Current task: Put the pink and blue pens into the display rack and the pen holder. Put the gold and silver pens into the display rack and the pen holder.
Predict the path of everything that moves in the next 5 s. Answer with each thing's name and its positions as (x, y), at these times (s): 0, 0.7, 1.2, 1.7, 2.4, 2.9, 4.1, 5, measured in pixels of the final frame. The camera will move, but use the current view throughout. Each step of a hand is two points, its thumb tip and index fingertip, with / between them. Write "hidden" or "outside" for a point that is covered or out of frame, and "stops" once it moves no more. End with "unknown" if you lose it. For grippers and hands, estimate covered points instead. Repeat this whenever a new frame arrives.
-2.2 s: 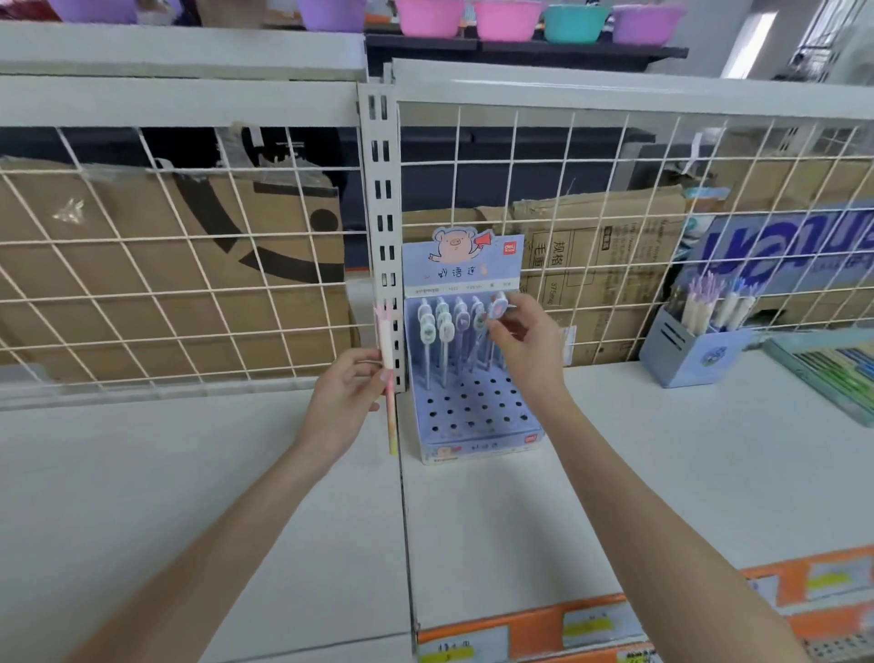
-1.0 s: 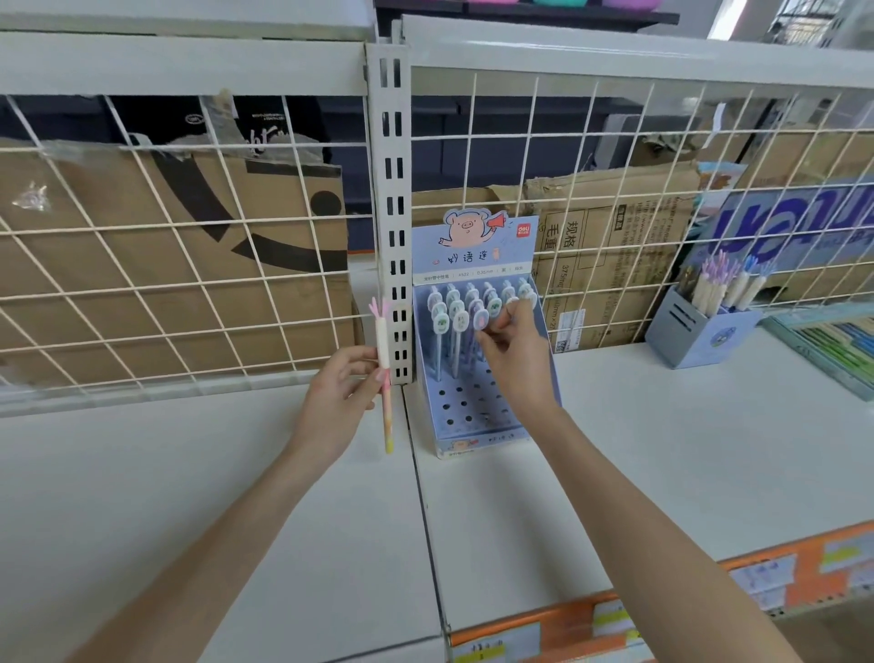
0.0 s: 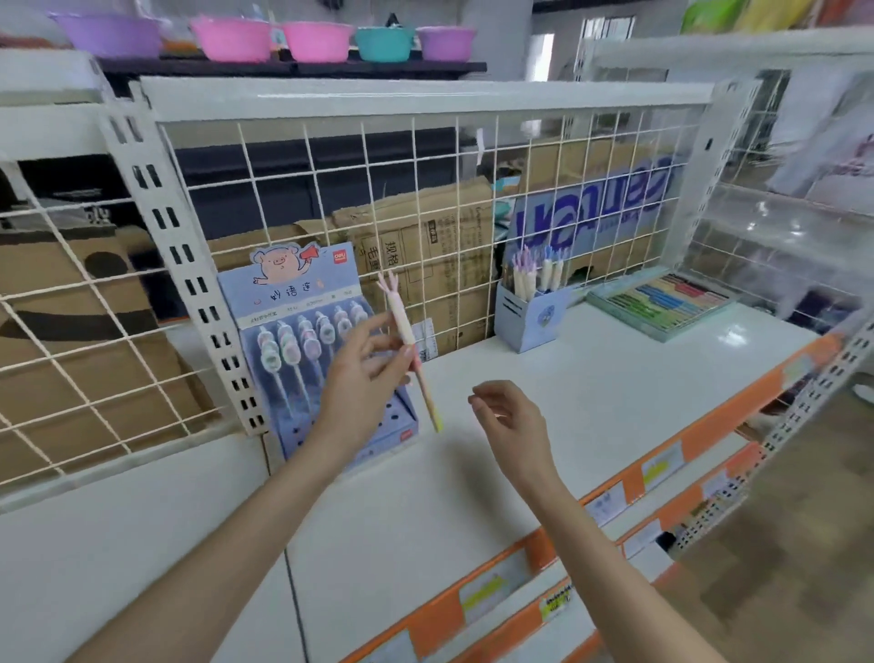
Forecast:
pink and cream bunny pen: (411, 351) (531, 215) (538, 246) (533, 274) hidden hidden hidden hidden
left hand: (410, 346)/(403, 315) (534, 216)/(524, 203) (543, 245)/(528, 218) (539, 253)/(532, 251) (463, 361)/(453, 328) outside outside outside
right hand: (475, 399)/(472, 392) (579, 342)/(567, 335) (578, 344)/(566, 336) (579, 344)/(567, 337) (514, 370)/(499, 343) outside/(76, 615) outside outside

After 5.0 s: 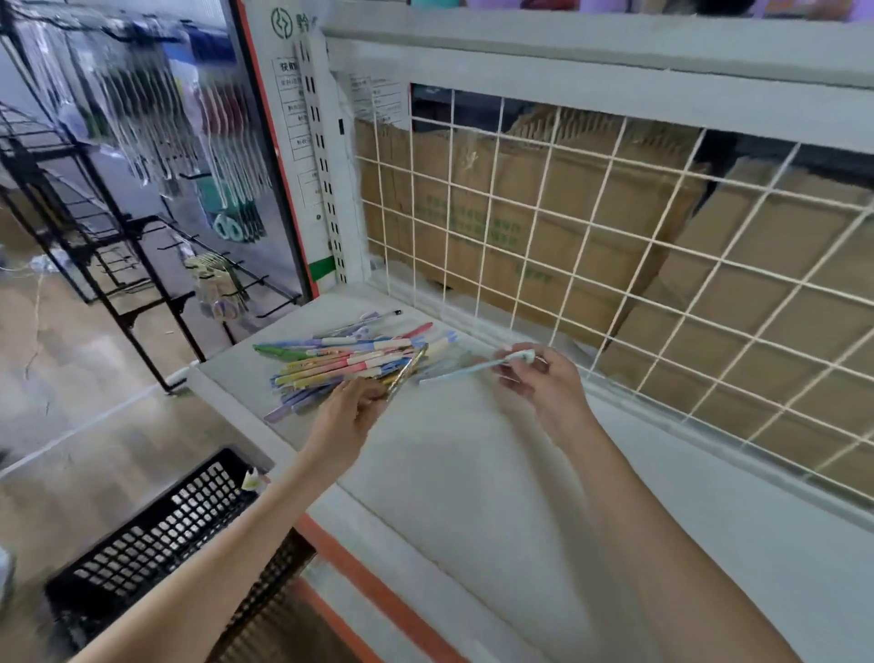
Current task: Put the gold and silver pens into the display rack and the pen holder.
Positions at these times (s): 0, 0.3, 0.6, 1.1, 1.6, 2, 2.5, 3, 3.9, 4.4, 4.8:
gold metal pen: (403, 375) (457, 419) (661, 539) outside outside outside outside outside outside hidden hidden
pale blue pen with green topper: (478, 365) (593, 437) outside outside outside outside outside outside outside stops
left hand: (376, 400)/(382, 394) (448, 433)/(453, 431) (663, 557)/(671, 517) outside outside outside outside outside outside unknown
right hand: (512, 364)/(509, 355) (634, 423)/(637, 412) outside outside outside outside outside outside outside unknown

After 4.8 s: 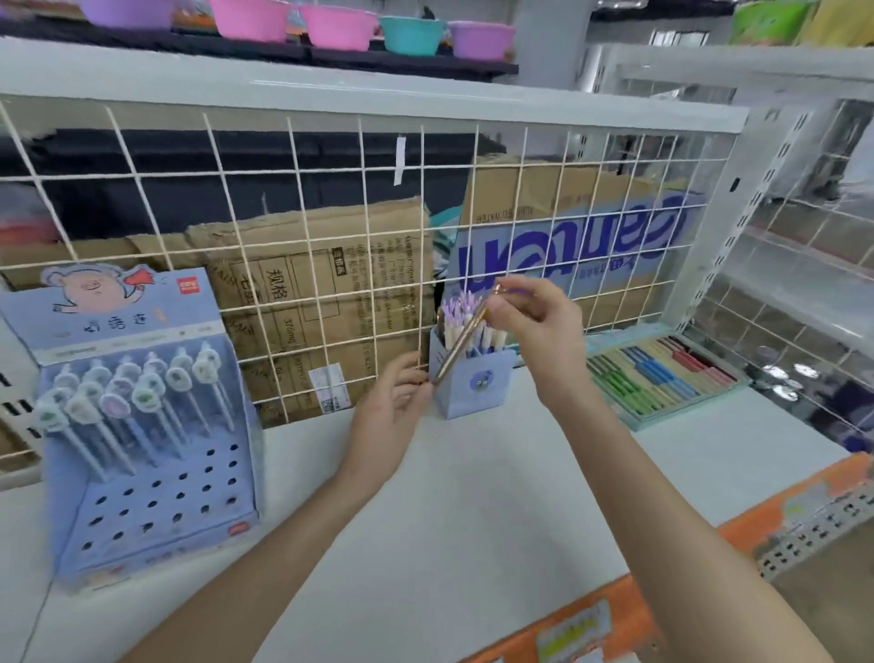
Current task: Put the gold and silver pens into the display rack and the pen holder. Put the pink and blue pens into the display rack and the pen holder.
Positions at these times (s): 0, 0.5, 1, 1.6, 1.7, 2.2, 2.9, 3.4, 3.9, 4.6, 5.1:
gold metal pen: (466, 336) (468, 247) (471, 270) (451, 317) (451, 321) (449, 332) hidden hidden hidden hidden hidden
left hand: (428, 388)/(425, 356) (467, 344)/(435, 300) (485, 353)/(465, 317) (483, 375)/(465, 322) (482, 382)/(462, 326) (475, 410)/(458, 346) (222, 477)/(215, 414) outside unknown
right hand: (492, 304)/(496, 289) (493, 214)/(497, 199) (484, 228)/(483, 211) (446, 286)/(444, 273) (442, 297)/(440, 285) (459, 302)/(435, 303) (225, 401)/(190, 340) outside unknown

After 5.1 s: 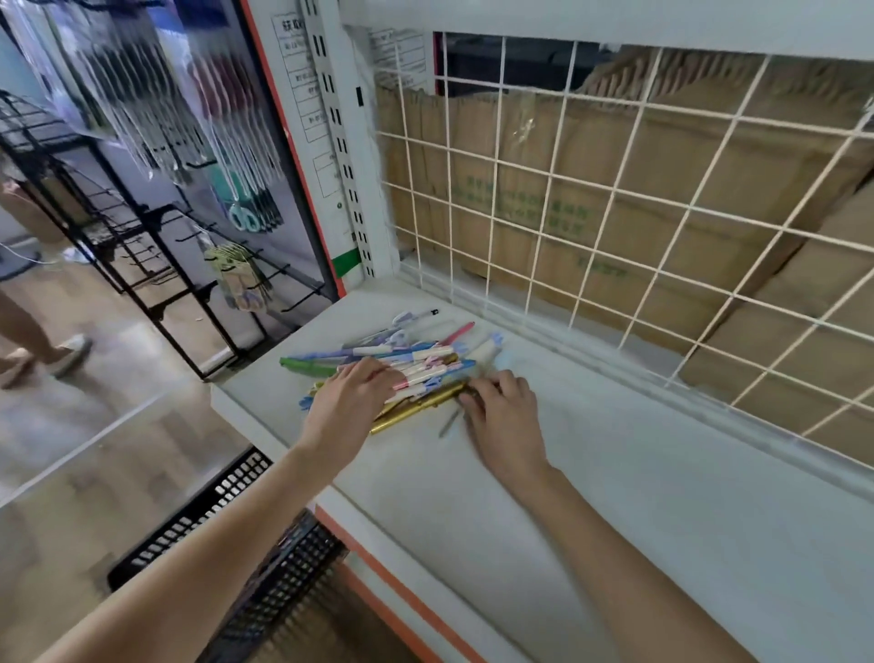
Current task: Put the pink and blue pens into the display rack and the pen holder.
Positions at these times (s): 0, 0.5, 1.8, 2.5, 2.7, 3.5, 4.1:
pink and cream bunny pen: (414, 381) (417, 376) outside outside outside outside outside
pale blue pen with green topper: (460, 407) (501, 422) hidden hidden hidden hidden outside
left hand: (379, 408)/(396, 391) (397, 383)/(403, 379) outside unknown
right hand: (463, 393)/(467, 394) (498, 412)/(501, 390) unknown

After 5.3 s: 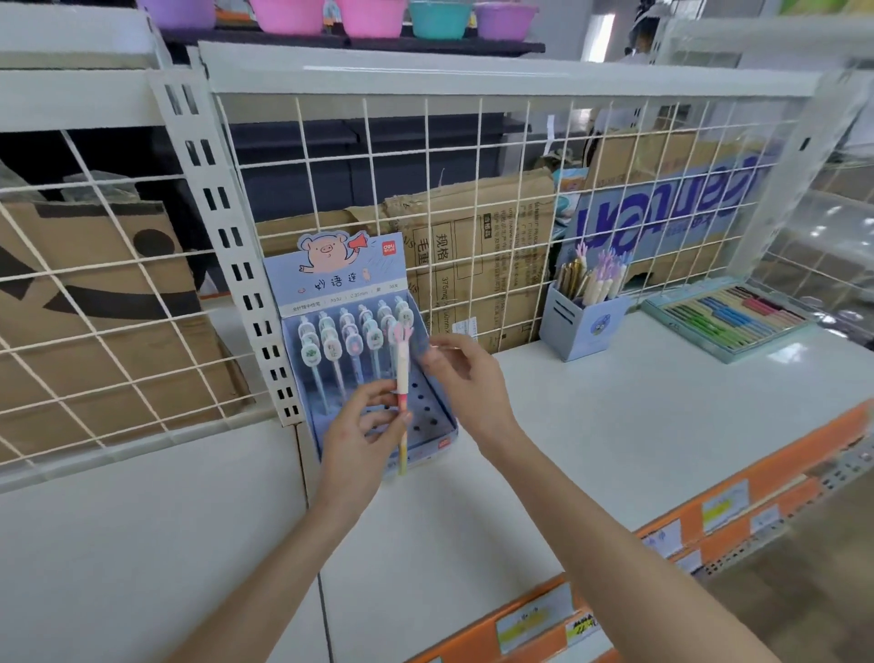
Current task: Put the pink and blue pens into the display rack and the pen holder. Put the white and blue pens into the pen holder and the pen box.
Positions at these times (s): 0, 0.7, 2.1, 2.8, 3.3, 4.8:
pink and cream bunny pen: (403, 399) (647, 277) (595, 284) hidden hidden hidden
left hand: (412, 414)/(405, 387) (572, 333)/(574, 303) (592, 310)/(568, 281) (464, 411)/(445, 372) outside outside
right hand: (428, 352)/(426, 340) (673, 248)/(676, 241) (607, 271)/(593, 262) (504, 409)/(489, 346) outside outside

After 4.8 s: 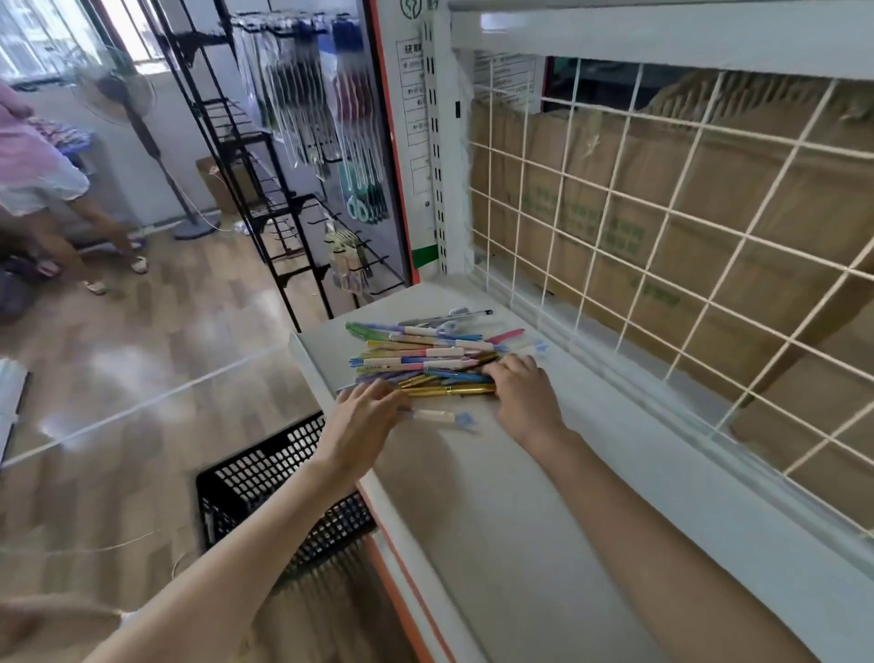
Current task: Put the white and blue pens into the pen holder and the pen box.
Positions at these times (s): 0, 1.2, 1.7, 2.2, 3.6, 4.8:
white pen with blue bunny top: (426, 414) outside hidden hidden hidden hidden
solid blue pen: (457, 376) outside hidden hidden hidden hidden
left hand: (404, 421)/(410, 408) outside unknown
right hand: (499, 384)/(480, 362) outside unknown

